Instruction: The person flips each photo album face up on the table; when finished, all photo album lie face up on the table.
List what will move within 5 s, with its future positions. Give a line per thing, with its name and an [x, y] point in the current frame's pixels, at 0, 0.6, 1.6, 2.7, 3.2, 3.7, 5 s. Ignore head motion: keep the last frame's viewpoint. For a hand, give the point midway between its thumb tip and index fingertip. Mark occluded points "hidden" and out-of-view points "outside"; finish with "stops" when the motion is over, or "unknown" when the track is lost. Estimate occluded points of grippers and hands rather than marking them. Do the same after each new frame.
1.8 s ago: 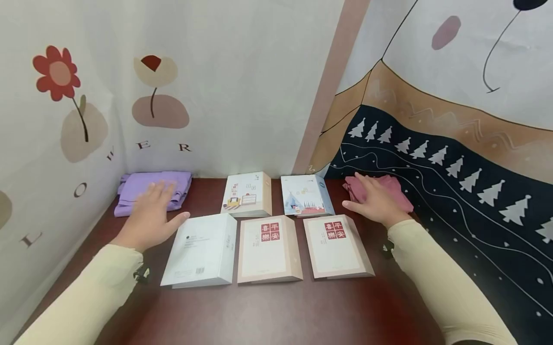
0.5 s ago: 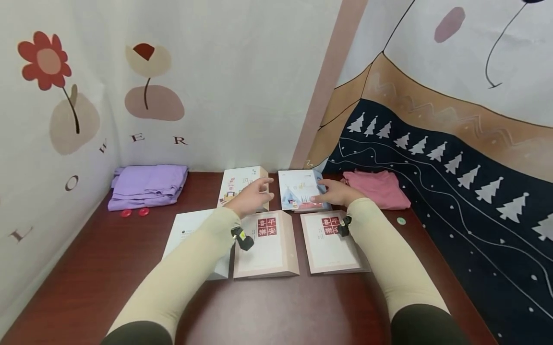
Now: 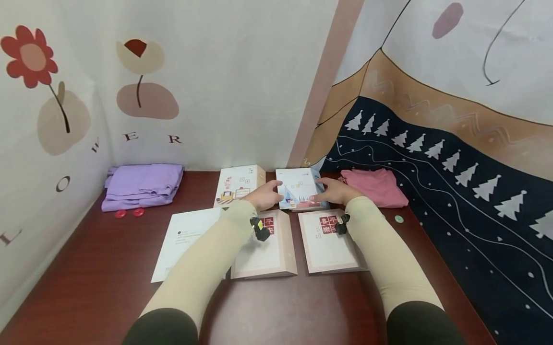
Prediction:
white photo album with blue and red landscape illustration: [301, 189] [301, 187] [301, 187] [291, 176] [295, 168] [299, 178] [302, 188]
left hand: [275, 189] [276, 188] [275, 191] [276, 178] [278, 170] [278, 190] [236, 175]
right hand: [306, 189] [305, 186] [308, 186] [285, 190] [286, 178] [308, 172] [282, 176]

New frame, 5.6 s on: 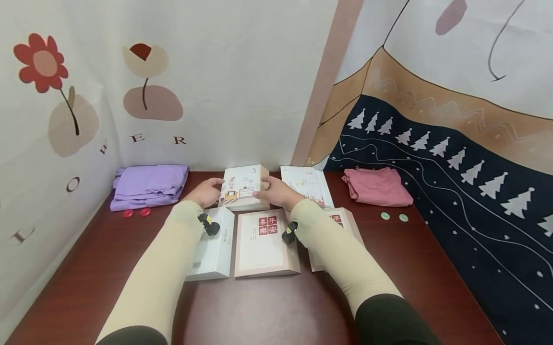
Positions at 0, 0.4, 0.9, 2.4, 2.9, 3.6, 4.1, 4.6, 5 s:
white photo album with yellow furniture illustration: [244, 188] [244, 187] [243, 187] [242, 176] [250, 181] [247, 188] stops
left hand: [213, 187] [213, 187] [214, 190] [216, 166] [233, 185] [218, 186] [210, 185] [184, 202] [166, 224]
right hand: [250, 186] [250, 187] [250, 189] [238, 176] [248, 179] [252, 189] [250, 185] [234, 203] [215, 230]

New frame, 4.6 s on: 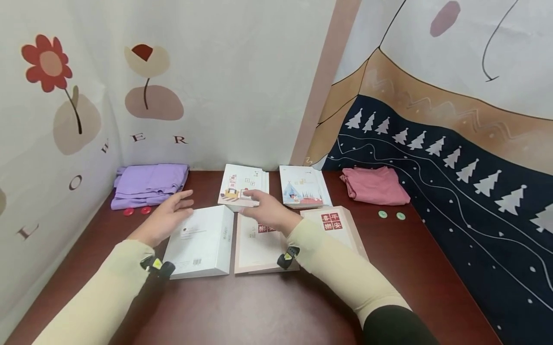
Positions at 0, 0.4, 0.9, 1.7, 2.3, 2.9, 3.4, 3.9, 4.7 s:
pale mint-white photo album with small text: [198, 242] [198, 242] [197, 242] [192, 237] [204, 237] [210, 238] [198, 242] stops
left hand: [184, 200] [167, 222] [165, 235] [160, 228] [180, 219] [181, 232] [168, 231] [168, 227] [222, 230]
right hand: [233, 201] [215, 227] [205, 243] [202, 240] [200, 226] [225, 225] [210, 231] [208, 232] [266, 215]

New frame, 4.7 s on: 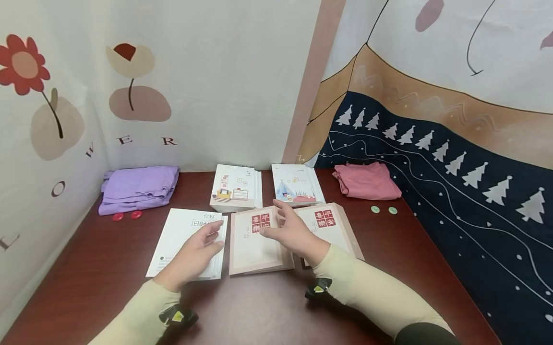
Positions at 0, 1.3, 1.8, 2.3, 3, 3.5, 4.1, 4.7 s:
beige photo album with red characters: [260, 240] [259, 239] [259, 240] [256, 237] [266, 228] [271, 233] [262, 238] [263, 239]
left hand: [215, 232] [231, 230] [229, 230] [228, 227] [239, 215] [244, 225] [233, 227] [238, 217]
right hand: [259, 215] [265, 236] [266, 235] [264, 232] [263, 212] [279, 218] [274, 225] [292, 214]

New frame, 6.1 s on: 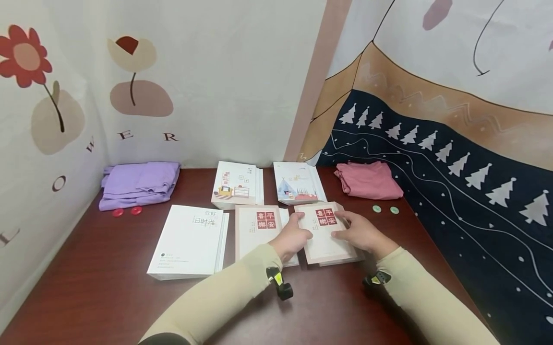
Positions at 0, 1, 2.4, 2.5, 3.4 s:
beige photo album with red characters: [327, 233] [326, 232] [339, 225] [336, 225] [331, 231]
left hand: [301, 225] [301, 223] [320, 219] [317, 220] [300, 222]
right hand: [327, 224] [327, 223] [337, 209] [341, 212] [338, 222]

